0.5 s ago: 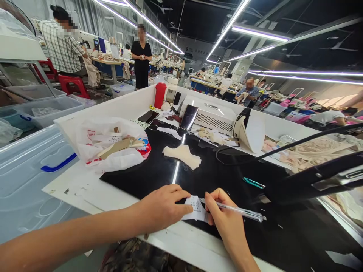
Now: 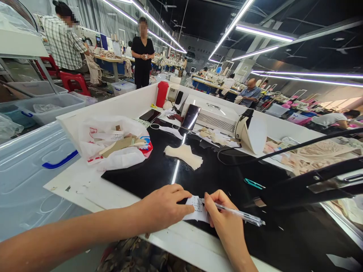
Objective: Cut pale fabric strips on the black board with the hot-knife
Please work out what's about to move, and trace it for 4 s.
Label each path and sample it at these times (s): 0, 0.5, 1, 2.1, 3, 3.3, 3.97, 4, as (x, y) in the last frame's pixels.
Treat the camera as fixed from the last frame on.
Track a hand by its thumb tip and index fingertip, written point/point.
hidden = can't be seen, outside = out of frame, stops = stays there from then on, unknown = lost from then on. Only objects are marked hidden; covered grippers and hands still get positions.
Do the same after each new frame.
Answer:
clear ballpoint pen: (234, 212) (236, 212) (235, 210) (203, 185) (203, 154) (200, 141) stops
white paper label with handwriting: (197, 209) (198, 210) (197, 210) (196, 219) (199, 207) (199, 201) (193, 197) (193, 197)
left hand: (185, 209)/(190, 210) (184, 210)/(191, 211) (184, 210)/(191, 211) (201, 211)/(195, 210) (193, 212)/(189, 200) (187, 197)/(188, 194) (188, 210)/(192, 192) (187, 208)/(192, 192)
right hand: (205, 193)/(210, 208) (207, 193)/(213, 210) (206, 194)/(213, 211) (204, 185)/(202, 171) (205, 155)/(203, 151) (199, 145)/(203, 143) stops

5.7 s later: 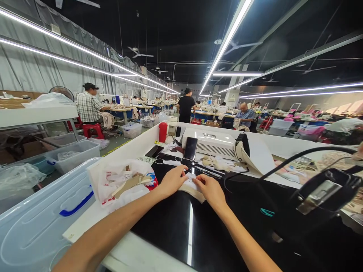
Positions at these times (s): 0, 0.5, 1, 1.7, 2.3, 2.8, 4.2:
white paper label with handwriting: (191, 182) (189, 186) (189, 185) (189, 195) (189, 210) hidden hidden
stack of cream fabric pieces: (194, 192) (190, 189) (190, 191) (192, 208) (188, 218) (190, 226) (201, 249)
left hand: (187, 178)/(189, 171) (185, 182)/(185, 176) (185, 183)/(183, 182) (188, 208)/(191, 205) (196, 219)/(191, 227) (189, 234)/(193, 234) (193, 252)/(190, 247)
right hand: (194, 178)/(196, 183) (192, 183)/(194, 184) (190, 186)/(192, 185) (202, 204)/(197, 205) (194, 204)/(194, 207) (197, 231)/(191, 218) (205, 249)/(203, 248)

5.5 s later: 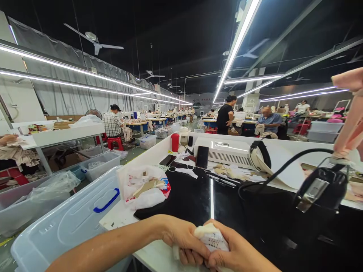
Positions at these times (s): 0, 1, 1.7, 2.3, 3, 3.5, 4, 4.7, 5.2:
white paper label with handwriting: (214, 240) (217, 218) (213, 220) (214, 220) (211, 217) (214, 221) (217, 222) (218, 224) (220, 224)
stack of cream fabric pieces: (206, 233) (209, 216) (207, 214) (208, 214) (207, 212) (209, 215) (210, 218) (212, 224) (212, 226)
thin white elastic band: hidden hidden hidden hidden (198, 189) (194, 197) (202, 217) (203, 227) (204, 229)
left hand: (217, 269)/(205, 268) (215, 238)/(207, 236) (194, 167)/(192, 165) (200, 168)/(197, 164) (204, 184)/(202, 189) (204, 198)/(205, 206) (215, 224)/(209, 236) (215, 241)/(205, 237) (204, 241)/(203, 240)
right hand: (205, 264)/(204, 242) (209, 213)/(214, 223) (217, 213)/(218, 226) (217, 212)/(222, 224) (217, 211)/(222, 221) (217, 214)/(220, 224) (216, 216)/(220, 224) (210, 224)/(217, 228) (211, 227)/(218, 229)

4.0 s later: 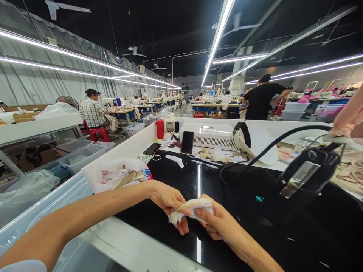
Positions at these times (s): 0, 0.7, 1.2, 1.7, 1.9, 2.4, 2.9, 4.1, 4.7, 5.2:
white paper label with handwriting: (196, 211) (197, 211) (199, 211) (199, 215) (199, 216) (205, 217) (200, 194) (186, 178) (201, 196) (206, 203)
stack of cream fabric pieces: (189, 207) (191, 212) (191, 214) (192, 217) (192, 217) (197, 216) (193, 193) (187, 180) (200, 192) (203, 196)
thin white elastic band: (180, 208) (182, 217) (184, 218) (185, 220) (185, 220) (188, 219) (180, 209) (189, 203) (194, 209) (199, 217)
left hand: (192, 215)/(187, 225) (192, 231)/(184, 225) (183, 229)/(183, 229) (196, 234)/(194, 240) (197, 234)/(191, 245) (202, 234)/(194, 235) (193, 207)/(192, 215) (191, 189)/(191, 196) (199, 203)/(193, 210) (205, 218)/(188, 220)
right hand: (194, 205)/(199, 210) (189, 214)/(196, 215) (190, 217)/(198, 216) (190, 218)/(198, 220) (190, 219)/(200, 221) (199, 217)/(199, 212) (210, 191)/(204, 197) (202, 197)/(201, 204) (196, 202)/(200, 210) (202, 195)/(210, 216)

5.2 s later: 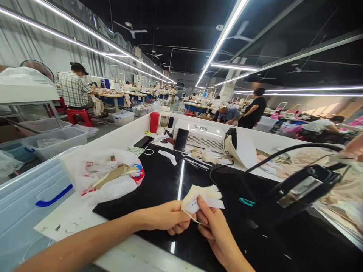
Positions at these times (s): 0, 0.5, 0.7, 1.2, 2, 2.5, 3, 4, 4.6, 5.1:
white paper label with handwriting: (200, 203) (204, 207) (203, 208) (190, 189) (192, 193) (195, 195) (207, 195) (212, 187) (195, 186) (192, 189)
stack of cream fabric pieces: (197, 196) (200, 201) (201, 200) (191, 183) (192, 186) (193, 189) (204, 190) (204, 187) (190, 190) (188, 188)
thin white elastic band: (192, 218) (192, 221) (196, 223) (191, 209) (189, 216) (190, 215) (199, 210) (194, 196) (185, 199) (184, 206)
left hand: (200, 219)/(181, 220) (195, 226)/(182, 224) (200, 220)/(182, 229) (188, 190)/(180, 202) (189, 194)/(184, 204) (193, 199)/(186, 214) (187, 189)/(190, 196) (185, 204)/(183, 203) (182, 192)/(180, 193) (188, 197)/(183, 198)
right hand: (197, 196)/(200, 215) (194, 201)/(195, 211) (193, 201)/(194, 209) (197, 200)/(190, 205) (181, 220)/(176, 210) (184, 214)/(179, 214) (193, 205)/(188, 196) (200, 196)/(191, 196) (195, 200)/(186, 200) (193, 204)/(183, 205)

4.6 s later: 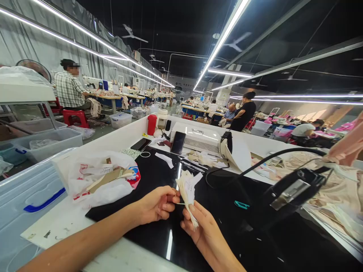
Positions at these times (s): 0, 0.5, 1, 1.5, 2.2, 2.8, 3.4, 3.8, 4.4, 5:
white paper label with handwriting: (191, 190) (188, 193) (187, 195) (189, 194) (200, 194) (191, 193) (188, 202) (192, 221) (198, 231) (189, 192)
stack of cream fabric pieces: (186, 193) (184, 191) (186, 189) (188, 189) (197, 190) (188, 186) (194, 191) (191, 195) (181, 203) (198, 188)
thin white elastic band: (181, 203) (180, 210) hidden hidden (187, 205) (180, 209) (181, 213) hidden hidden (182, 205)
left hand: (178, 196)/(176, 197) (184, 201)/(179, 202) (188, 208)/(186, 205) (189, 207)/(186, 206) (175, 210)/(183, 212) (186, 212)/(185, 218) (190, 216)/(191, 217) (188, 210)/(185, 215) (188, 201)/(189, 203) (186, 209)/(182, 210)
right hand: (190, 204)/(182, 203) (189, 208)/(179, 209) (187, 208)/(179, 207) (188, 204)/(181, 199) (196, 200)/(190, 200) (188, 202)/(181, 197) (185, 210)/(179, 213) (186, 211)/(175, 206) (191, 201)/(183, 205) (194, 202)/(189, 186)

